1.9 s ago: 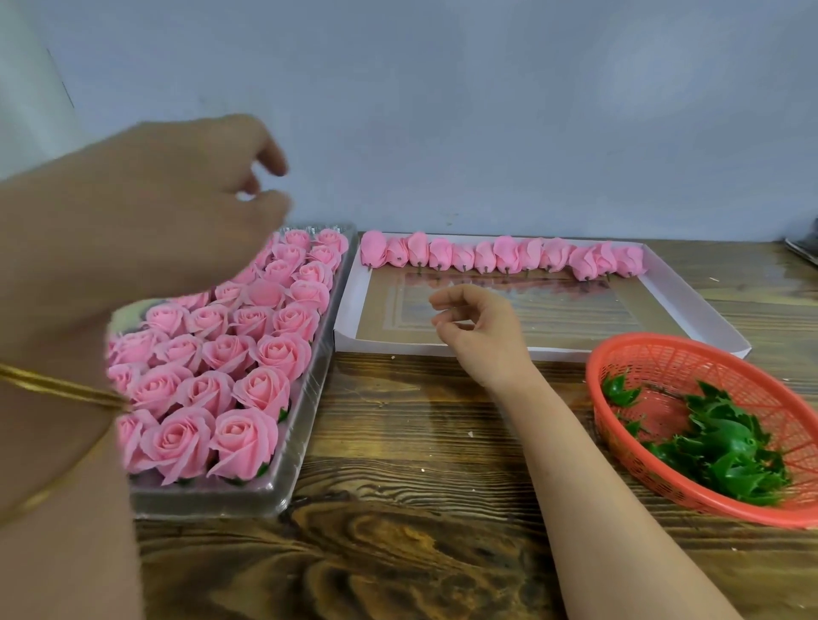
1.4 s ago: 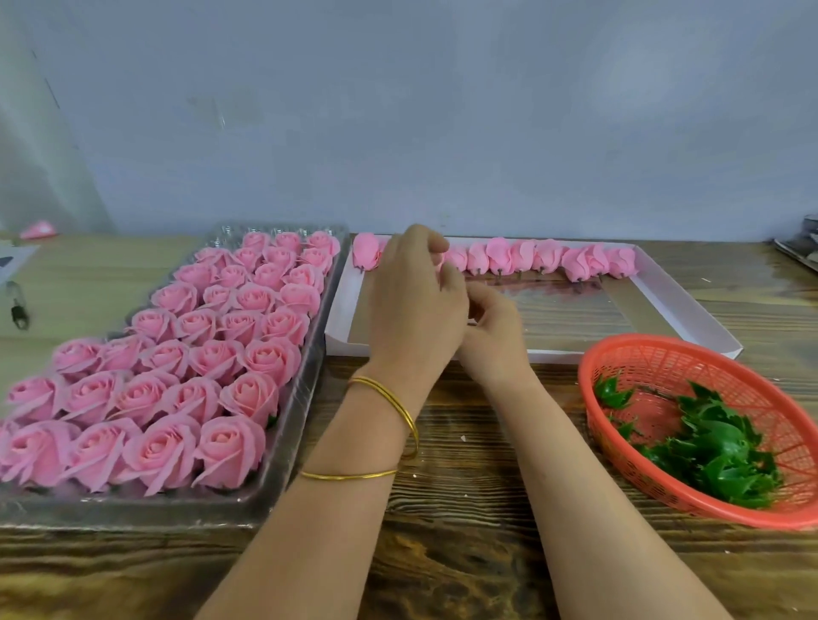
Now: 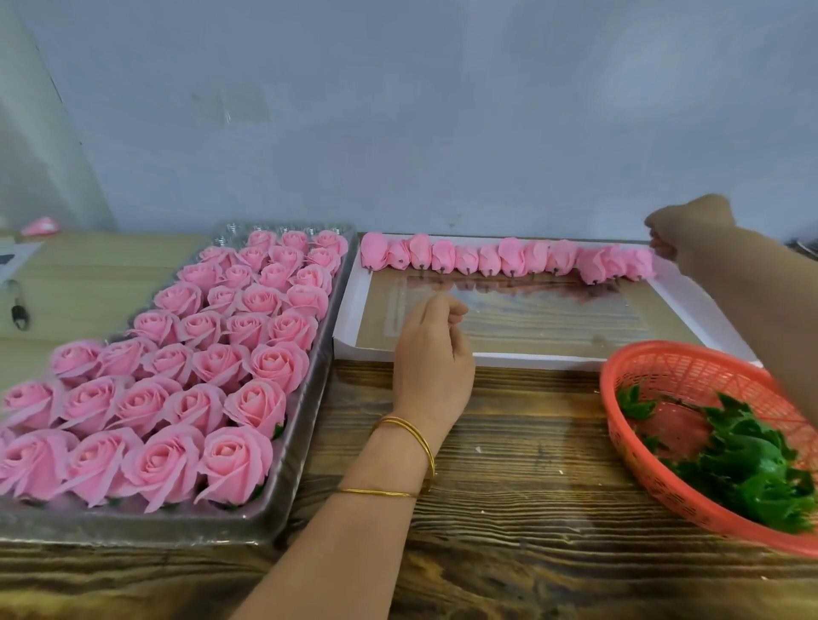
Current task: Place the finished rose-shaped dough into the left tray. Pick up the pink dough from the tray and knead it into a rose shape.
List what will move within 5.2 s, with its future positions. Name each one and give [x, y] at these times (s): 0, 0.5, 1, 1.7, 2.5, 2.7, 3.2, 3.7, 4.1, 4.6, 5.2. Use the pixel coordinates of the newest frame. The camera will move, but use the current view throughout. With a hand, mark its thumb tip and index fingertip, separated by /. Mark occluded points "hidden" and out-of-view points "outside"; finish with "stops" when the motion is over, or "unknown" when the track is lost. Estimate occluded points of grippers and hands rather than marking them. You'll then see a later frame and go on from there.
pink dough rose: [640, 265] [640, 265] [640, 265] [634, 265] [641, 267] [652, 255] [577, 179] [450, 256] [430, 294] [437, 309] [432, 310]
left hand: [453, 325]/[466, 309] [453, 322]/[466, 311] [453, 324]/[468, 316] [456, 325]/[469, 319] [451, 323]/[466, 316] [451, 324]/[466, 317] [448, 322]/[463, 315] [440, 281]/[467, 296] [472, 296]/[468, 287] [480, 314]/[478, 298] [470, 308]/[458, 317]
right hand: [655, 225]/[656, 220] [636, 265]/[646, 261] [621, 260]/[635, 253] [622, 277]/[642, 272] [633, 268]/[657, 276] [657, 252]/[669, 263] [583, 158]/[596, 161] [467, 260]/[466, 244] [443, 317]/[447, 283] [462, 350]/[465, 280] [456, 352]/[457, 284]

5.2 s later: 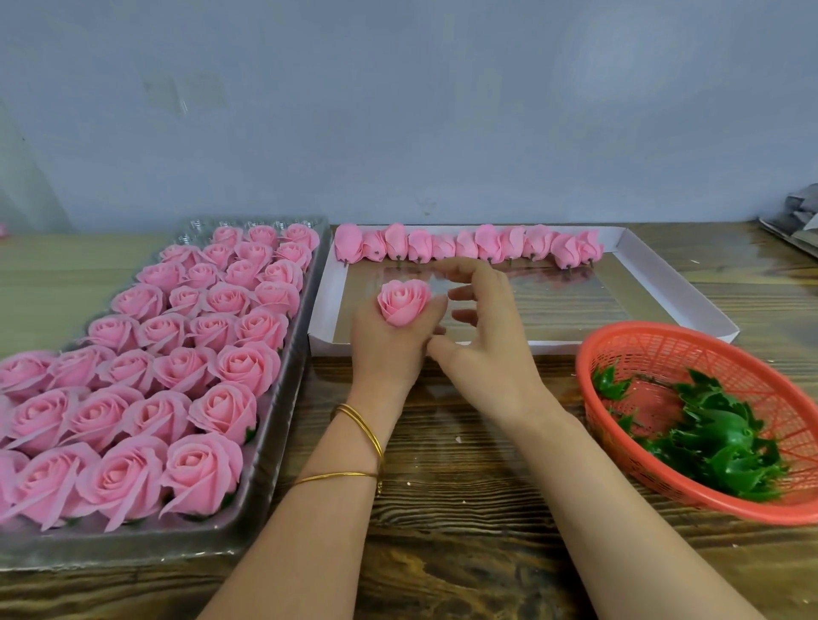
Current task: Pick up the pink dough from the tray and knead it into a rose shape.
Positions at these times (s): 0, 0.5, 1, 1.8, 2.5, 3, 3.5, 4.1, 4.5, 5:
left hand: [444, 297]/[433, 307] [467, 301]/[456, 294] [473, 312]/[468, 292] [465, 303]/[468, 297] [446, 284]/[441, 302] [453, 287]/[445, 297] [465, 293]/[462, 290] [465, 287]/[477, 287] [467, 297]/[471, 292] [465, 299]/[468, 296]
right hand: [432, 343]/[430, 273] [409, 355]/[420, 274] [411, 349]/[439, 259] [408, 345]/[438, 257] [445, 359]/[426, 324] [438, 362]/[430, 323] [410, 340]/[431, 291] [408, 347]/[430, 269] [430, 347]/[435, 264] [416, 351]/[432, 272]

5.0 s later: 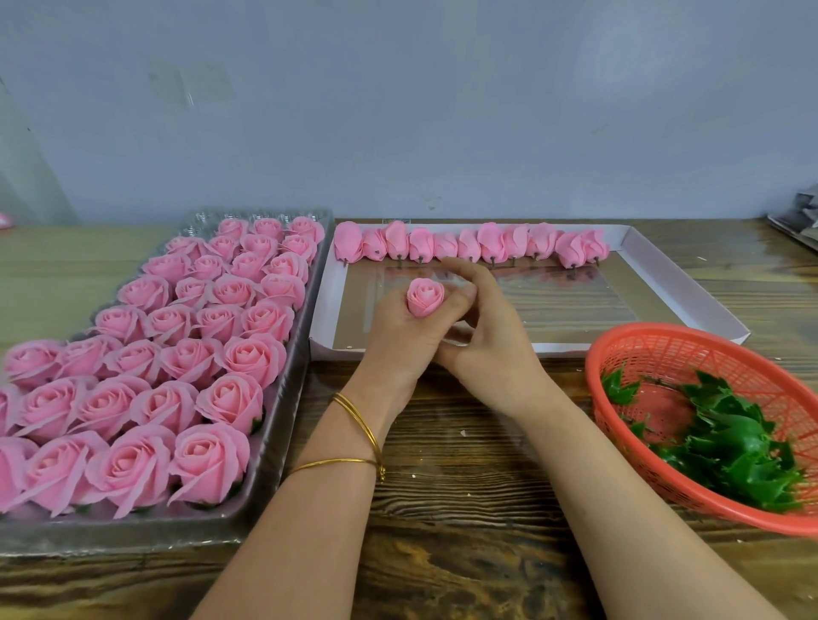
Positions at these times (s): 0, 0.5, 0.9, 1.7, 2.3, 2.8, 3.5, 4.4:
left hand: [472, 293]/[475, 290] [468, 290]/[478, 289] [469, 291]/[476, 288] [476, 282]/[457, 310] [453, 263]/[439, 290] [477, 275]/[469, 283] [467, 276]/[457, 286] [465, 274]/[467, 288]
right hand: [422, 344]/[438, 266] [419, 344]/[437, 265] [438, 329]/[445, 262] [421, 295]/[439, 267] [430, 338]/[415, 294] [434, 334]/[414, 287] [431, 331]/[417, 283] [422, 339]/[430, 293]

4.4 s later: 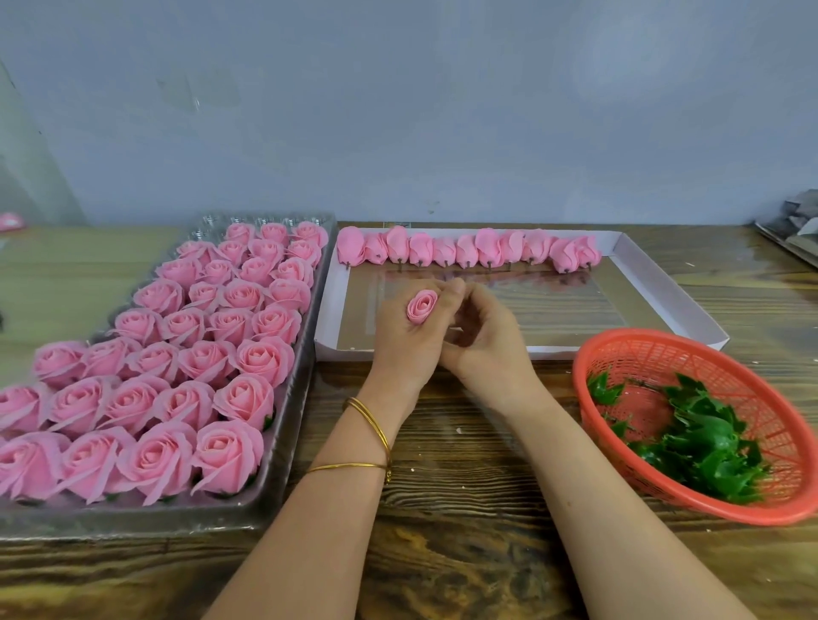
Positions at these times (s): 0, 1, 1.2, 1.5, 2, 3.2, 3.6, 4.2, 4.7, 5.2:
left hand: [462, 283]/[464, 295] [460, 288]/[466, 290] [461, 289]/[463, 304] [465, 294]/[466, 320] [468, 298]/[465, 324] [468, 293]/[460, 299] [441, 267]/[447, 296] [453, 283]/[451, 304] [462, 285]/[461, 297] [449, 274]/[454, 295]
right hand: [421, 342]/[428, 299] [430, 340]/[418, 290] [449, 311]/[441, 286] [428, 305]/[433, 291] [426, 318]/[432, 296] [422, 340]/[414, 285] [413, 345]/[432, 304] [423, 337]/[416, 286] [424, 337]/[422, 286] [418, 341]/[425, 303]

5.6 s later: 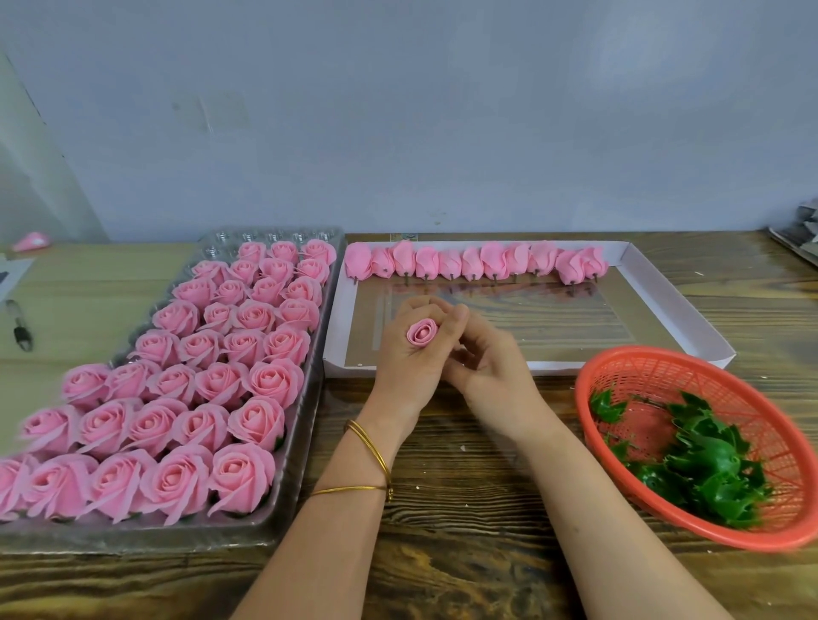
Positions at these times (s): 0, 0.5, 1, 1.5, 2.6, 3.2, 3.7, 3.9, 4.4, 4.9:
pink dough rose: [422, 332] [424, 328] [421, 327] [422, 328] [436, 340] [439, 342] [425, 334] [416, 328] stops
left hand: [468, 309]/[471, 330] [464, 306]/[462, 324] [451, 301]/[462, 321] [457, 305]/[461, 317] [477, 319]/[482, 338] [478, 326]/[472, 351] [460, 309]/[460, 343] [447, 301]/[444, 336] [466, 303]/[461, 331] [461, 304]/[465, 331]
right hand: [434, 358]/[427, 311] [426, 356]/[426, 309] [421, 361]/[429, 321] [428, 360]/[420, 315] [435, 321]/[443, 307] [426, 338]/[437, 316] [459, 323]/[434, 320] [445, 354]/[436, 324] [419, 361]/[421, 323] [419, 367]/[412, 320]

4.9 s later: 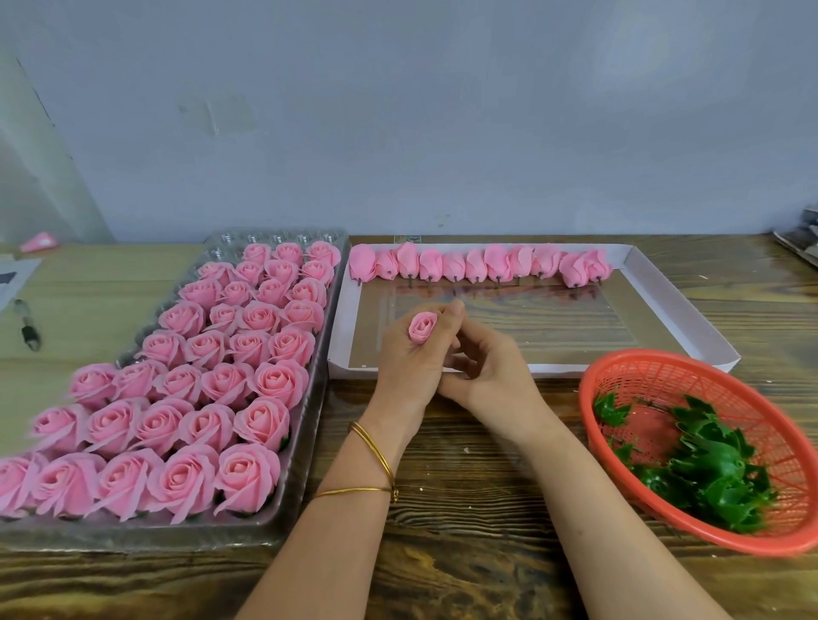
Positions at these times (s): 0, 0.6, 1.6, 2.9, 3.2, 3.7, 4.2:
left hand: [465, 307]/[469, 333] [471, 313]/[466, 333] [460, 299]/[469, 334] [470, 311]/[471, 328] [463, 301]/[469, 314] [473, 310]/[476, 315] [471, 313]/[473, 320]

